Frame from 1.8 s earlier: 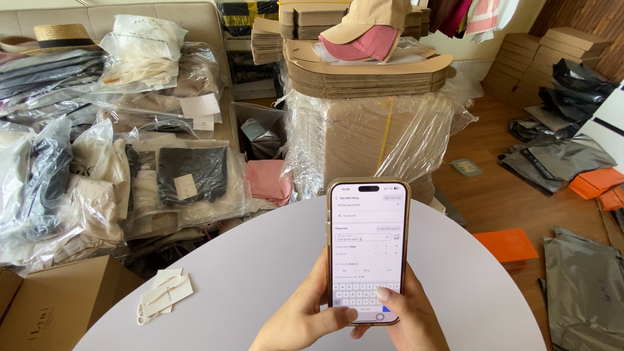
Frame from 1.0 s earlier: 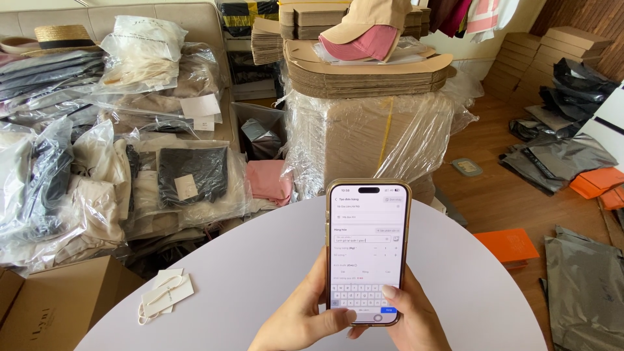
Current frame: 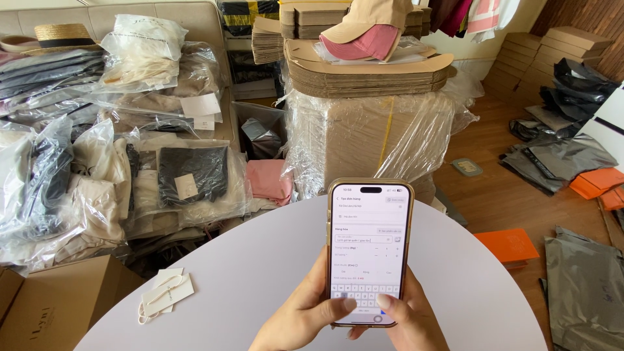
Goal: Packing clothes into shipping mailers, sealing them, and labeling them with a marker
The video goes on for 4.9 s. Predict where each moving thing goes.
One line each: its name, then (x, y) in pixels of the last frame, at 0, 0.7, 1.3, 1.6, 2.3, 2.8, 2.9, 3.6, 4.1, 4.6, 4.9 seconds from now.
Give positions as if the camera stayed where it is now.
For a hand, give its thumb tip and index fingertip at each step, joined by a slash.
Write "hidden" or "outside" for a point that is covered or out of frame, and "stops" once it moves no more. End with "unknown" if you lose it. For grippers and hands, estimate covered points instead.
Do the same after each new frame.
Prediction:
left hand: (355, 302)/(362, 249) (347, 329)/(364, 241) (356, 325)/(362, 237) (352, 318)/(369, 258) (347, 316)/(365, 258) (344, 321)/(367, 255) (345, 314)/(359, 254) (328, 288)/(353, 243) (331, 287)/(355, 241) (336, 287)/(351, 248) (339, 286)/(365, 258)
right hand: (377, 296)/(362, 252) (371, 307)/(364, 257) (384, 297)/(365, 251) (412, 264)/(351, 259) (391, 274)/(350, 262) (393, 280)/(354, 258) (390, 289)/(351, 263) (358, 325)/(342, 269) (383, 300)/(351, 261) (370, 305)/(351, 267) (367, 302)/(357, 266)

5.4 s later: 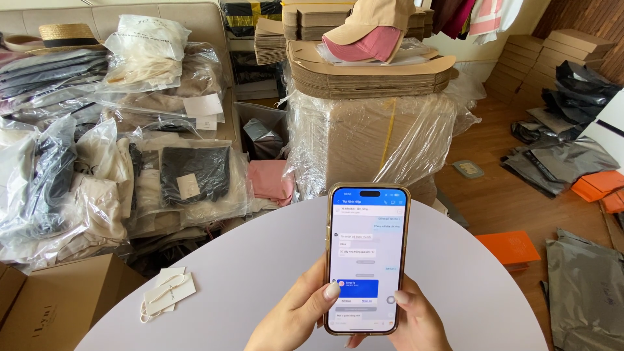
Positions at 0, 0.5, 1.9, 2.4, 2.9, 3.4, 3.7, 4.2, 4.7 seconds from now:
left hand: (339, 285)/(361, 249) (337, 284)/(363, 250) (325, 296)/(343, 257) (326, 301)/(351, 277) (326, 301)/(348, 275) (329, 292)/(349, 280) (330, 290)/(345, 259) (329, 291)/(347, 280) (330, 298)/(347, 295)
right hand: (391, 288)/(362, 261) (379, 320)/(358, 260) (409, 276)/(368, 254) stops

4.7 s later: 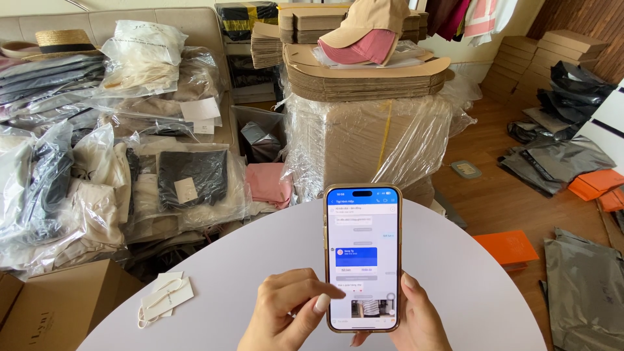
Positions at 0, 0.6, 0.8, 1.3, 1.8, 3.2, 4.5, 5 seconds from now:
left hand: (324, 299)/(342, 296) (325, 295)/(342, 270) (327, 296)/(334, 308) (327, 298)/(345, 282) (328, 296)/(344, 278) (329, 298)/(344, 273) (327, 296)/(343, 274) (327, 295)/(342, 264)

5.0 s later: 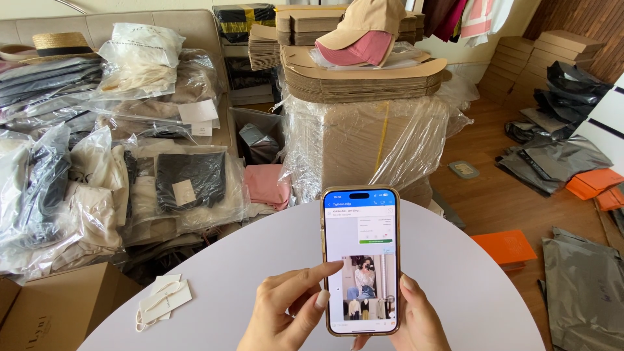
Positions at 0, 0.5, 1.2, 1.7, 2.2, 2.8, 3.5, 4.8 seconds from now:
left hand: (324, 296)/(339, 265) (325, 298)/(339, 264) (324, 295)/(336, 261) (323, 297)/(341, 277) (327, 301)/(335, 312) (327, 300)/(339, 265) (327, 298)/(340, 270) (328, 301)/(336, 310)

